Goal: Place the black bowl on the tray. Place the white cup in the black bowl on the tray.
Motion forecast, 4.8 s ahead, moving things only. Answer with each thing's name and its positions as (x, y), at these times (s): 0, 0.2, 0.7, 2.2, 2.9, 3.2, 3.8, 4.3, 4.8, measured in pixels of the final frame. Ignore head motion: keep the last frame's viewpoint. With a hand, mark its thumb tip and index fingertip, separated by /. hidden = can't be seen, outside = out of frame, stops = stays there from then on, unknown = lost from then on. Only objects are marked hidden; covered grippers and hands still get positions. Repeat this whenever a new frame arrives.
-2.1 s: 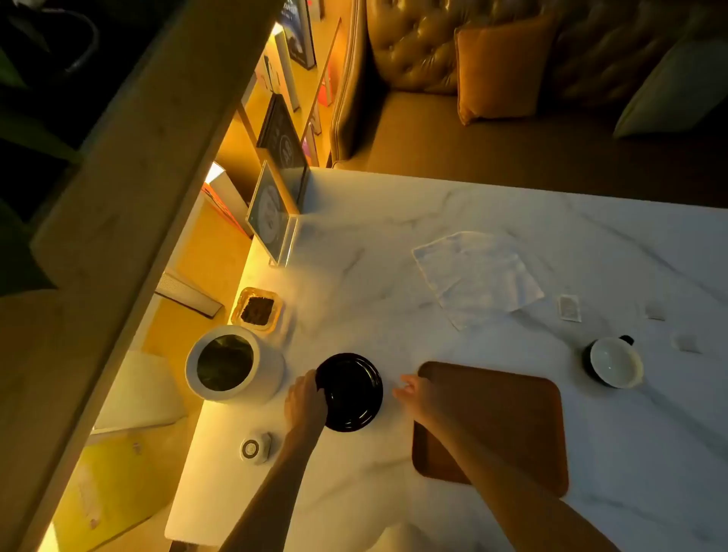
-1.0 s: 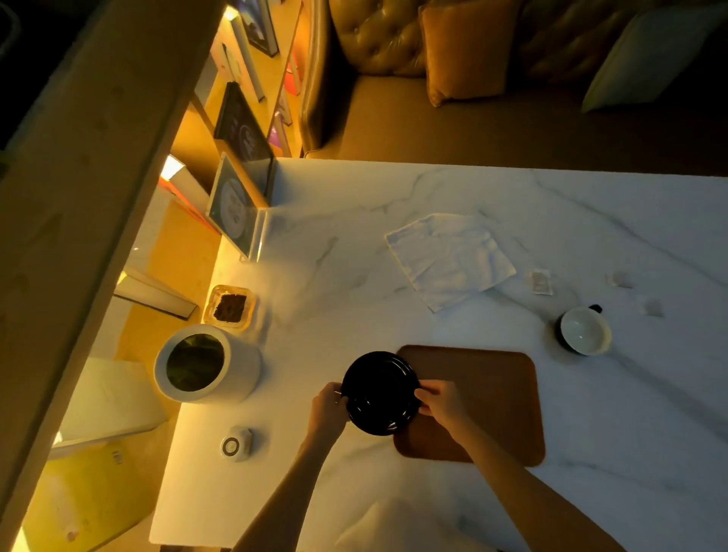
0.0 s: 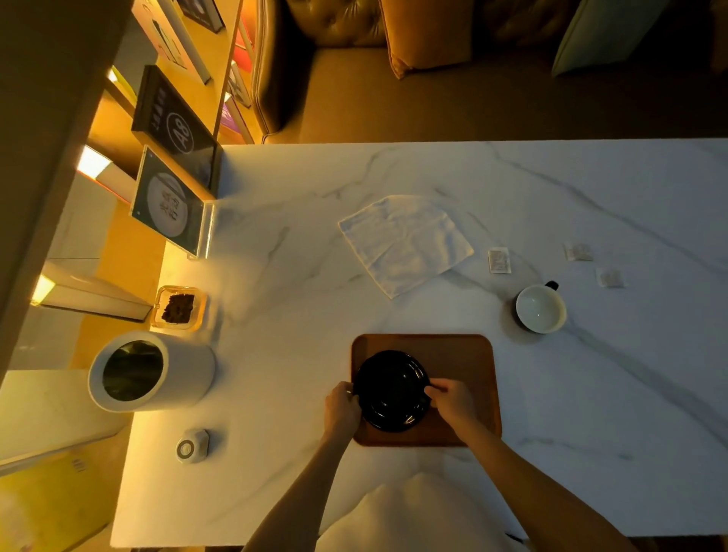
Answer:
white cup with black handle: (539, 308) (539, 308) (539, 308) (539, 308) (543, 310) (541, 310) (534, 314) (462, 357) (388, 419)
left hand: (353, 395)/(353, 388) (351, 396)/(354, 391) (350, 397)/(354, 392) (421, 351)/(418, 352) (529, 299)/(514, 293) (519, 303)/(514, 300) (516, 315)/(510, 307) (443, 365)/(438, 351) (368, 428)/(361, 411)
right hand: (429, 391)/(428, 383) (428, 389)/(429, 382) (429, 388)/(429, 380) (526, 377)/(520, 386) (566, 319)/(560, 324) (566, 317)/(556, 309) (560, 318)/(550, 307) (492, 361)/(483, 346) (410, 433)/(409, 408)

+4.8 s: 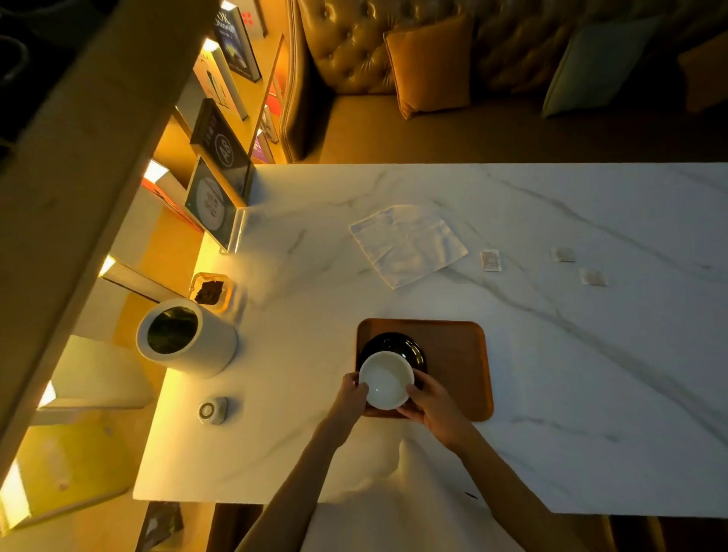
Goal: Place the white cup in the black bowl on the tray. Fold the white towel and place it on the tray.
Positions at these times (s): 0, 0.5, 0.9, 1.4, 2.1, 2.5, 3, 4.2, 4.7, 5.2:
white cup with black handle: (386, 380) (387, 369) (391, 362) stops
left hand: (368, 385)/(362, 376) (369, 375)/(367, 367) (375, 371)/(371, 360) (376, 374)/(373, 362) (377, 371)/(372, 362) (374, 369)/(369, 359) (373, 370)/(370, 360) (375, 366)/(369, 353) (391, 345)/(383, 325) (387, 248)/(380, 234)
right hand: (405, 389)/(405, 373) (404, 375)/(406, 361) (407, 367)/(410, 355) (411, 370)/(414, 358) (410, 371)/(414, 360) (409, 371)/(413, 360) (409, 372)/(412, 360) (412, 367)/(414, 356) (435, 356)/(448, 329) (435, 249)/(442, 228)

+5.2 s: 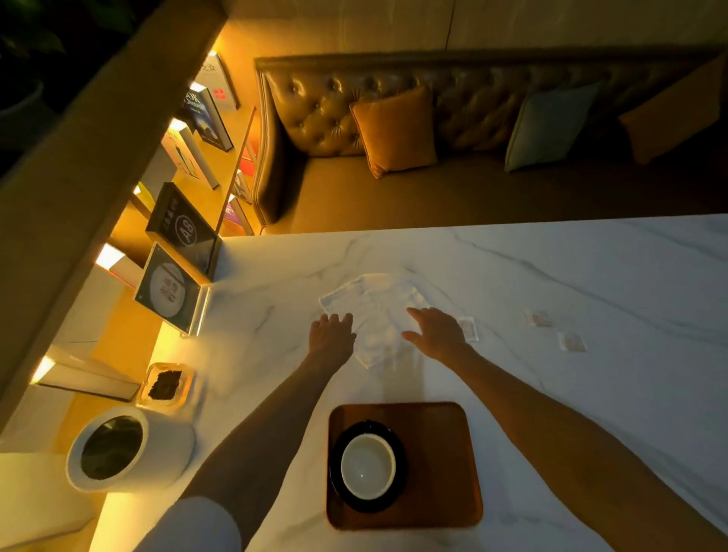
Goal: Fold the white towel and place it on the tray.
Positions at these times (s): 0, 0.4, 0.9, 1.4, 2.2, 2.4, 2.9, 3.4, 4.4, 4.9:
white towel: (379, 315) (372, 315) (371, 326) (341, 297) (306, 270) (312, 256) (336, 199) (359, 362) (360, 347) (371, 265)
left hand: (354, 333)/(347, 316) (331, 293)/(326, 291) (325, 302)/(321, 304) (351, 256)/(347, 241) (174, 239)/(191, 236) (143, 165)/(165, 156) outside (289, 22)/outside outside (361, 115)/(265, 47)
right hand: (404, 332)/(410, 307) (376, 284)/(383, 274) (377, 282)/(380, 283) (350, 256)/(346, 248) (409, 92)/(404, 70) (473, 93)/(450, 78) (521, 66)/(483, 27) (312, 44)/outside outside outside

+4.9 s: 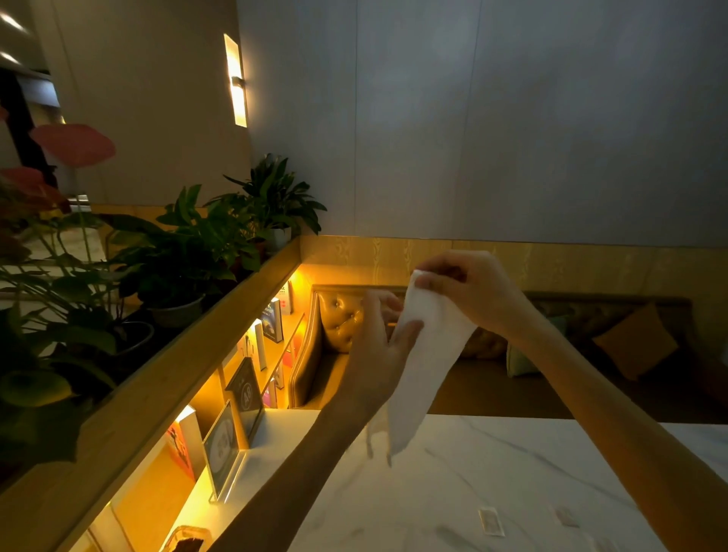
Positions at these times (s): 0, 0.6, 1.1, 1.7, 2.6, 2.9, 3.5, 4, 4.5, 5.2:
white towel: (423, 359) (447, 327) (451, 338) (446, 333) (427, 322) (404, 317) (410, 317) (394, 415) (388, 384) (382, 368)
left hand: (423, 316)/(400, 301) (412, 369)/(402, 352) (412, 375)/(400, 354) (388, 368)/(392, 357) (354, 341)/(358, 344) (325, 314)/(313, 307) (329, 287)/(336, 294) (381, 378)/(379, 378) (382, 386)/(382, 368) (379, 380)/(378, 362)
right hand: (418, 277)/(410, 267) (442, 240)/(437, 234) (454, 246)/(450, 244) (461, 250)/(457, 246) (465, 246)/(464, 243) (476, 258)/(477, 253) (489, 270)/(492, 267) (402, 383)/(405, 383) (390, 378)/(393, 369) (382, 393)/(381, 371)

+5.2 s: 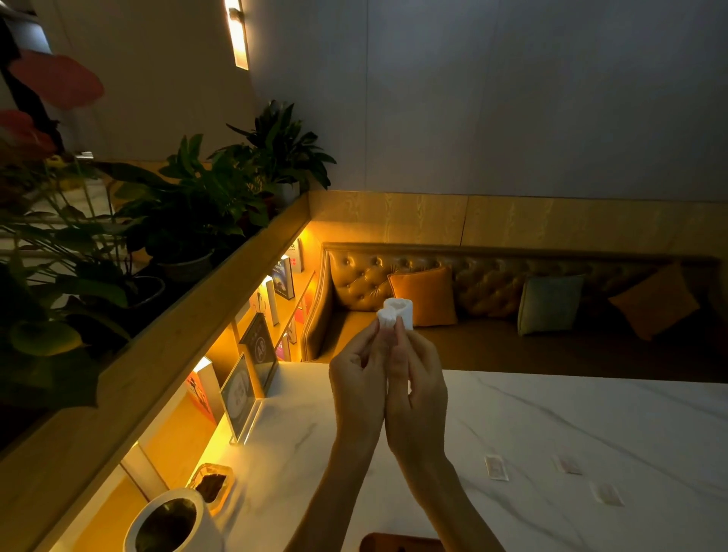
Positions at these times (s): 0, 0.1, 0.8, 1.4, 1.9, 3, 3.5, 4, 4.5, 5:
white towel: (396, 322) (398, 325) (386, 382) (409, 395) (407, 391) (440, 401) (455, 397) (434, 418) (438, 464) (446, 480)
left hand: (393, 334)/(393, 316) (398, 336)/(396, 316) (345, 345)/(343, 343) (385, 378)/(379, 362) (368, 350)/(369, 354) (396, 398)/(403, 367) (388, 377)/(414, 384) (383, 406)/(412, 405) (413, 462)/(404, 441) (424, 492)/(414, 456)
right hand: (397, 347)/(395, 326) (405, 349)/(400, 323) (415, 361)/(403, 363) (448, 354)/(439, 354) (444, 354)/(428, 362) (490, 396)/(472, 372) (519, 376)/(511, 378) (477, 393)/(460, 386) (476, 447)/(470, 421) (483, 479)/(481, 444)

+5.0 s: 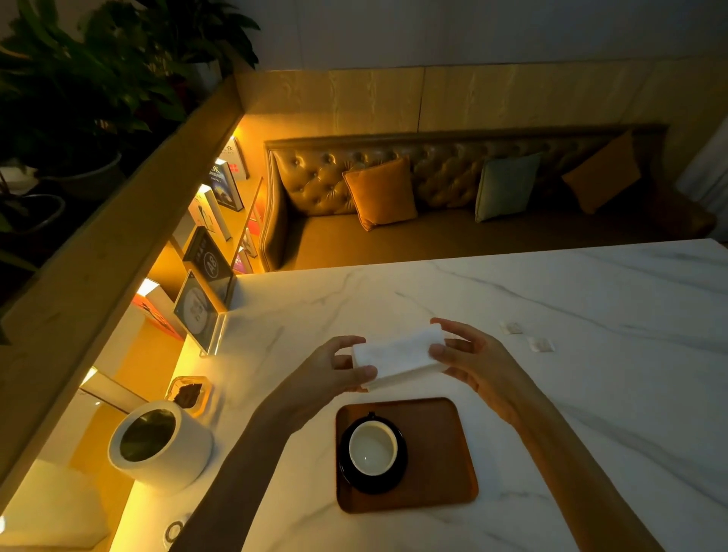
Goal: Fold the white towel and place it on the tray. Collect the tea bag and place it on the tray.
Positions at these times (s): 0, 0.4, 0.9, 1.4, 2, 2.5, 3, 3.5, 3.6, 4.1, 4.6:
white towel: (398, 356) (426, 390) (447, 450) (445, 464) (446, 463) (444, 472) (445, 469) (450, 465) (450, 465) hidden hidden
left hand: (377, 370)/(369, 341) (402, 386)/(394, 381) (427, 452)/(415, 440) (426, 472)/(410, 454) (438, 500)/(430, 458) (449, 520)/(432, 468) (448, 520)/(432, 466) (460, 448)/(452, 427) (467, 410)/(459, 401) (517, 345)/(512, 350) (540, 346)/(538, 334)
right hand: (433, 351)/(431, 321) (456, 386)/(456, 369) (474, 456)/(475, 441) (469, 465)/(471, 452) (458, 471)/(458, 457) (454, 530)/(456, 486) (456, 493)/(456, 477) (491, 438)/(487, 432) (519, 411)/(515, 406) (567, 348)/(565, 351) (548, 344)/(551, 344)

